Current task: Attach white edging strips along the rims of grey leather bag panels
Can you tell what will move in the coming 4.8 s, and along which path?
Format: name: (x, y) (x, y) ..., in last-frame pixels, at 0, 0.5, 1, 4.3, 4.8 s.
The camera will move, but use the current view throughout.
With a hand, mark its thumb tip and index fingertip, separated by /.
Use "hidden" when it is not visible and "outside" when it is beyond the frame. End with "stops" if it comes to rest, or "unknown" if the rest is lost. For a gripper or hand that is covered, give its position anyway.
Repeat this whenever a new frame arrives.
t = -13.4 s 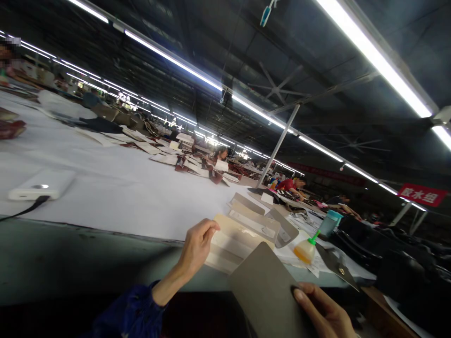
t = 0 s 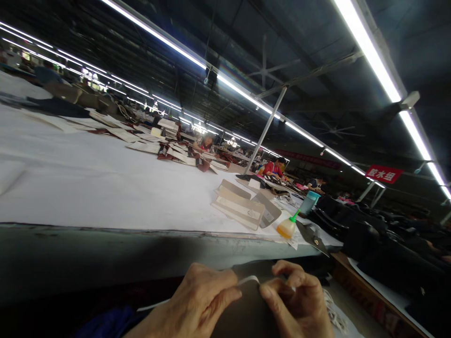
grey leather panel: (245, 315) (246, 324) (244, 294) hidden hidden
beige lining panel with white strip: (239, 207) (239, 207) (239, 207) hidden (223, 222)
left hand: (228, 298)/(229, 299) (231, 302)/(231, 308) (208, 251)/(199, 265) (197, 222)/(199, 216) (192, 219)/(185, 205)

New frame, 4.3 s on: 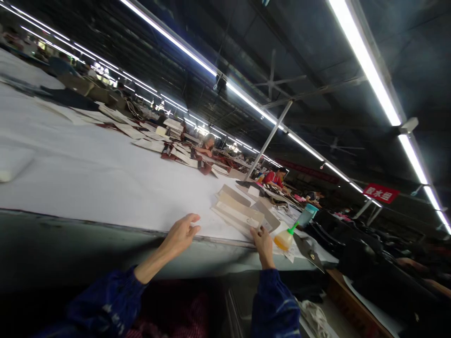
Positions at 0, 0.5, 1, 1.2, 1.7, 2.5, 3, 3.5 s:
beige lining panel with white strip: hidden (222, 227) (224, 232) (221, 236) (222, 235) (227, 236) (241, 239) (243, 248)
grey leather panel: hidden hidden hidden hidden hidden (288, 275) (244, 267) (235, 289)
left hand: (199, 225)/(200, 220) (193, 222)/(187, 207) (198, 224)/(201, 223) (199, 228)/(203, 229) (201, 228)/(205, 229) (210, 231)/(217, 232) (228, 250)/(228, 259) (229, 260)/(217, 279)

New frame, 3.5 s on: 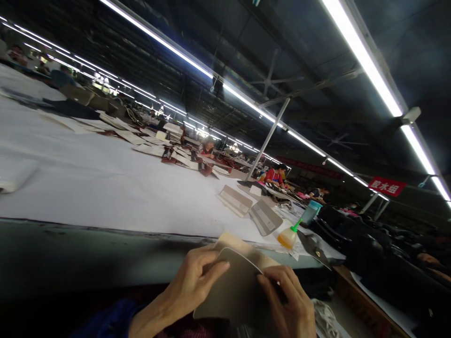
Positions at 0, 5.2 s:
beige lining panel with white strip: (243, 248) (240, 264)
left hand: (228, 260)/(217, 279) (220, 261)/(227, 257)

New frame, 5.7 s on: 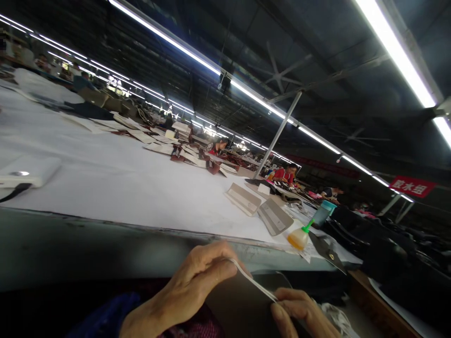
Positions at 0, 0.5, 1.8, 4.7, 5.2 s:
beige lining panel with white strip: (248, 272) hidden (256, 263) (274, 279) (274, 279)
grey leather panel: (241, 306) (237, 310) (244, 299) (254, 316) (253, 317)
left hand: (236, 263)/(240, 278) (230, 268)/(239, 269) (225, 264)/(237, 273) (245, 290)/(242, 293) (241, 290)/(261, 280)

